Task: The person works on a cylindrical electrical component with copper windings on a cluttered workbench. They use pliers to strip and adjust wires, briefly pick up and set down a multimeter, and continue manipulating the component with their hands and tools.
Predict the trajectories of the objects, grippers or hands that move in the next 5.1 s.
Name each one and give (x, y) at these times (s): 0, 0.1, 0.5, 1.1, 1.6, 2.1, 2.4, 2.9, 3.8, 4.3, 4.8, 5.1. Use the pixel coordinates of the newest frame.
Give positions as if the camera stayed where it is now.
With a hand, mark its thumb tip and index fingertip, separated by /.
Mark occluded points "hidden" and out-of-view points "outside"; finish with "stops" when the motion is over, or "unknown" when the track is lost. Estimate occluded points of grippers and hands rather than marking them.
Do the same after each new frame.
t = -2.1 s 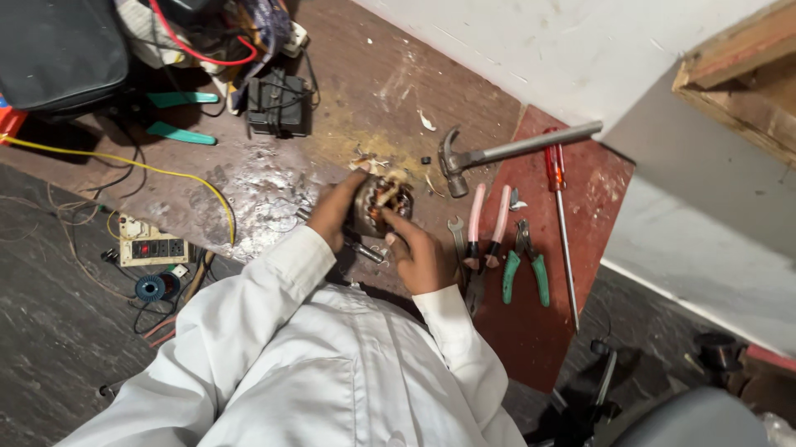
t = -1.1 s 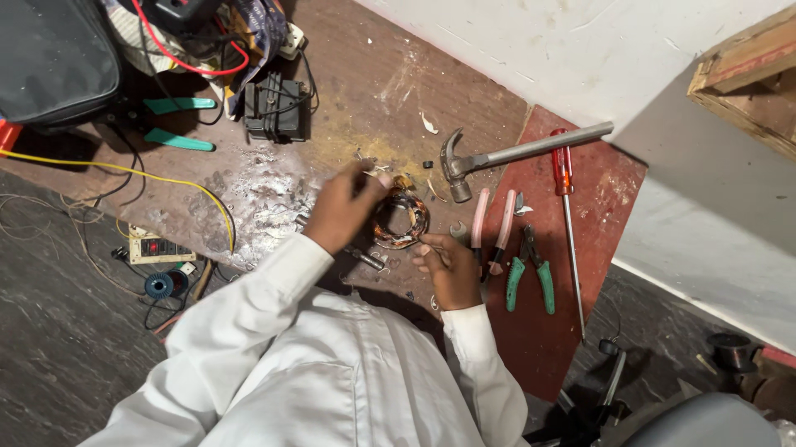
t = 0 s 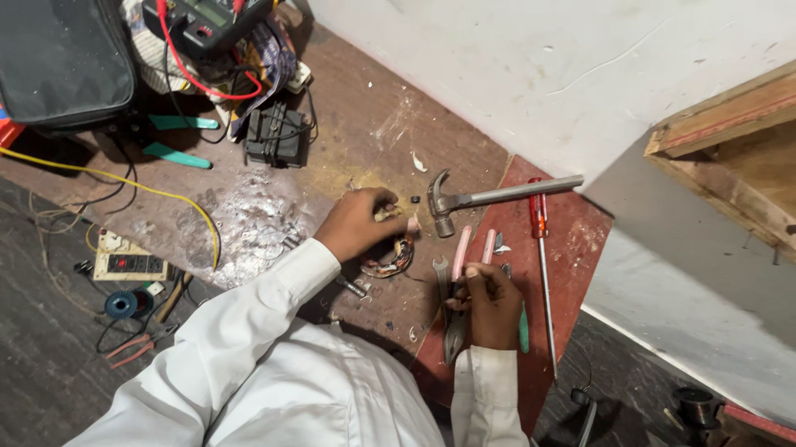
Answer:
motor stator with copper windings: (389, 252) (384, 252) (383, 252) (385, 247) (417, 246) (413, 240) (412, 237) (411, 236) (409, 219) (408, 215) (424, 207) (424, 207)
crumpled yellowish insulation tape strip: hidden hidden (389, 213) (395, 211) (425, 229) (425, 203) (418, 196) (428, 207) (462, 173) (479, 185) (457, 169) (478, 179)
left hand: (402, 219)/(390, 207) (396, 216)/(392, 205) (372, 193)/(371, 196) (372, 190)/(378, 190) (402, 242)/(417, 216) (409, 189)/(413, 197) (402, 172)/(401, 187) (415, 220)/(424, 190) (414, 159)/(412, 156) (413, 151)/(411, 155) (388, 132)/(387, 138) (406, 135)/(403, 147)
right hand: (468, 270)/(462, 267) (458, 269)/(454, 263) (407, 247)/(409, 233) (386, 238)/(393, 220) (437, 222)/(431, 214) (418, 226)/(431, 203) (430, 220)/(423, 212) (433, 216)/(428, 208) (431, 211)/(424, 212) (419, 188)/(415, 190) (464, 207)/(452, 218) (465, 196)/(459, 189)

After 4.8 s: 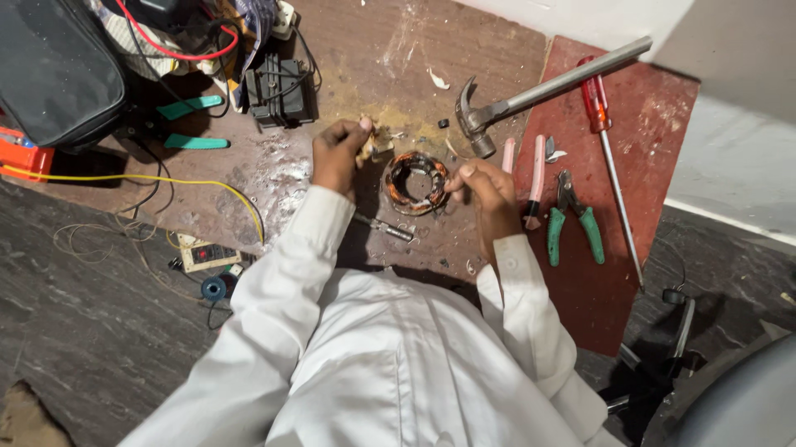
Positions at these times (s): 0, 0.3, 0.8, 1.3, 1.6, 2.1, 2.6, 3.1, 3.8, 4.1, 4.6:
motor stator with copper windings: (417, 184) (417, 184) (390, 199) (416, 199) (416, 202) (420, 204) (404, 218) (410, 212) (413, 187) (434, 205) (424, 218)
crumpled yellowish insulation tape strip: (369, 143) (382, 146) (318, 110) (315, 127) stops
left hand: (368, 121)/(369, 127) (382, 118)/(385, 131) (311, 96)/(321, 102) (389, 179)/(378, 149) (400, 177)/(392, 172) (419, 174)/(415, 164) (409, 170)/(406, 174) (414, 172)/(407, 171) (382, 170)/(378, 167) (413, 186)/(404, 172) (412, 191)/(403, 191)
right hand: (459, 173)/(451, 188) (454, 161)/(447, 155) (384, 171)/(382, 170) (459, 175)/(466, 141) (425, 205)/(438, 182) (446, 181)/(445, 179) (423, 205)/(428, 189) (437, 198)/(432, 204) (511, 165)/(491, 169) (560, 187)/(537, 187) (491, 223)/(474, 228)

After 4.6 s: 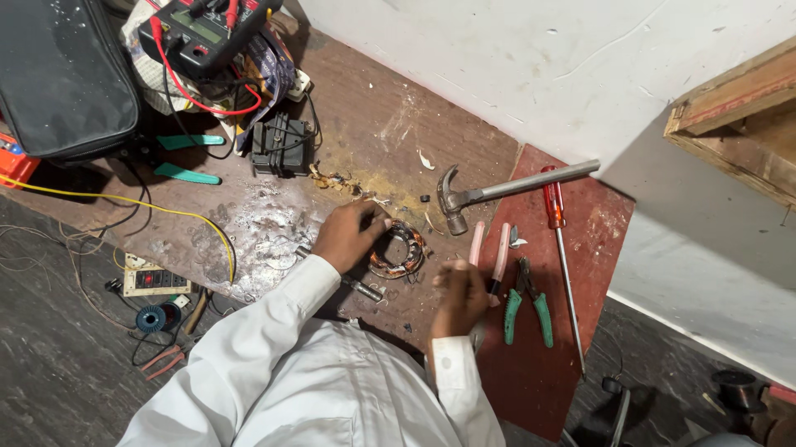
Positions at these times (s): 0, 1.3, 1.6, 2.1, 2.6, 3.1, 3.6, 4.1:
left hand: (388, 222)/(378, 221) (384, 219)/(382, 214) (382, 217)/(384, 215) (380, 211)/(379, 209) (390, 244)/(369, 202) (381, 244)/(375, 230) (385, 244)/(376, 231) (391, 247)/(383, 235)
right hand: (462, 261)/(445, 265) (400, 268)/(405, 265) (403, 272)/(408, 269) (407, 268)/(410, 266) (402, 256)/(398, 236) (400, 235)/(387, 229) stops

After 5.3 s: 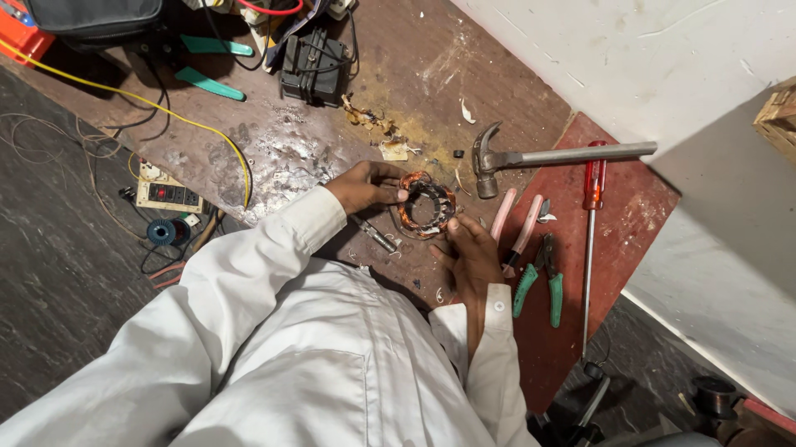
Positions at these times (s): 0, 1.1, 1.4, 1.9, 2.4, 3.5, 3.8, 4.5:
motor stator with copper windings: (425, 206) (422, 206) (427, 194) (426, 198) (427, 211) (420, 224) (426, 205) (416, 199)
left hand: (402, 196)/(404, 178) (403, 195)/(403, 179) (406, 186)/(404, 168) (408, 190)/(409, 156) (408, 203)/(418, 176) (413, 209)/(423, 191) (410, 215)/(423, 207) (406, 199)/(393, 194)
right hand: (453, 222)/(448, 216) (450, 216)/(444, 222) (455, 210)/(443, 211) (451, 215)/(449, 211) (427, 229)/(454, 211) (492, 210)/(466, 197) (441, 210)/(453, 189) (418, 212)/(429, 196)

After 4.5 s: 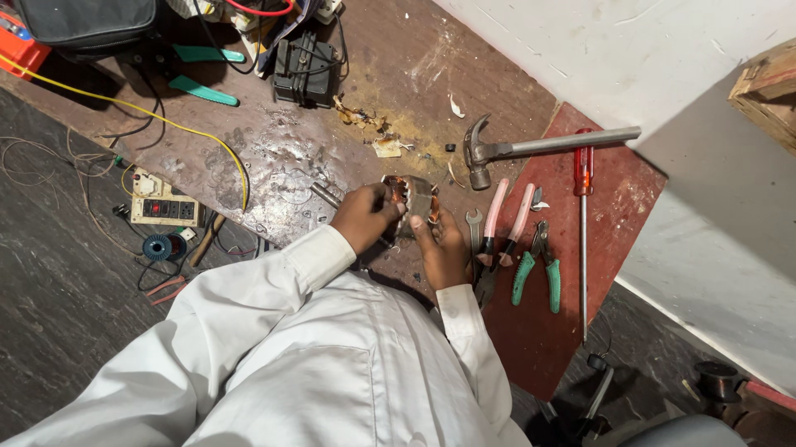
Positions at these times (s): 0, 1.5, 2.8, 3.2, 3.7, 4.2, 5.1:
motor stator with copper windings: (412, 206) (399, 217) (427, 234) (428, 248) (438, 251) stops
small green-handled wire cutters: (539, 258) (494, 275) (503, 247) (478, 229) (479, 257) (464, 279) (464, 282)
left hand: (401, 208)/(388, 204) (438, 276)/(443, 248) (408, 228)/(402, 214) (418, 236)/(429, 226) (446, 237)/(457, 232) (452, 241)/(454, 238) (461, 226)/(452, 224)
right hand: (414, 218)/(424, 202) (459, 284)/(480, 285) (500, 293)/(497, 260) (470, 249)/(481, 239) (484, 299)/(495, 282) (472, 304)/(477, 293) (453, 301)/(461, 285)

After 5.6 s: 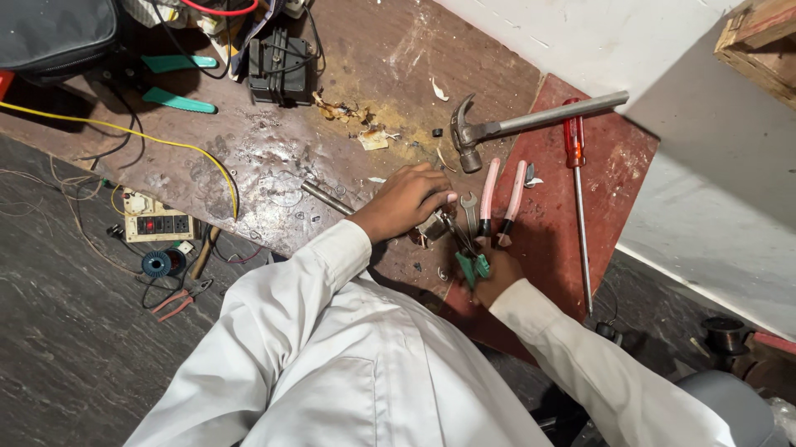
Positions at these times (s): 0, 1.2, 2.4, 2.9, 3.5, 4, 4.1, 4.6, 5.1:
motor stator with copper windings: (433, 223) (402, 205) stops
small green-handled wire cutters: (468, 255) (450, 255) (469, 231) (498, 212) (518, 198) stops
teal-handled wire strippers: (160, 81) (160, 81) (160, 81) (125, 97) (227, 142) hidden hidden (608, 301) (621, 338)
left hand: (454, 198)/(447, 194) (425, 263)/(414, 264) (413, 281)/(400, 262) (192, 157)/(187, 118) (181, 194)/(203, 158) (418, 327)/(433, 312) (417, 329)/(424, 318) (441, 309)/(437, 273) (405, 276)/(404, 254)
right hand: (473, 277)/(467, 256) (453, 276)/(446, 271) (516, 264)/(502, 253) (498, 237)/(515, 205) (398, 251)/(390, 220) (498, 253)/(428, 249) (500, 259)/(441, 249) (476, 287)/(472, 247) (472, 354)/(445, 279)

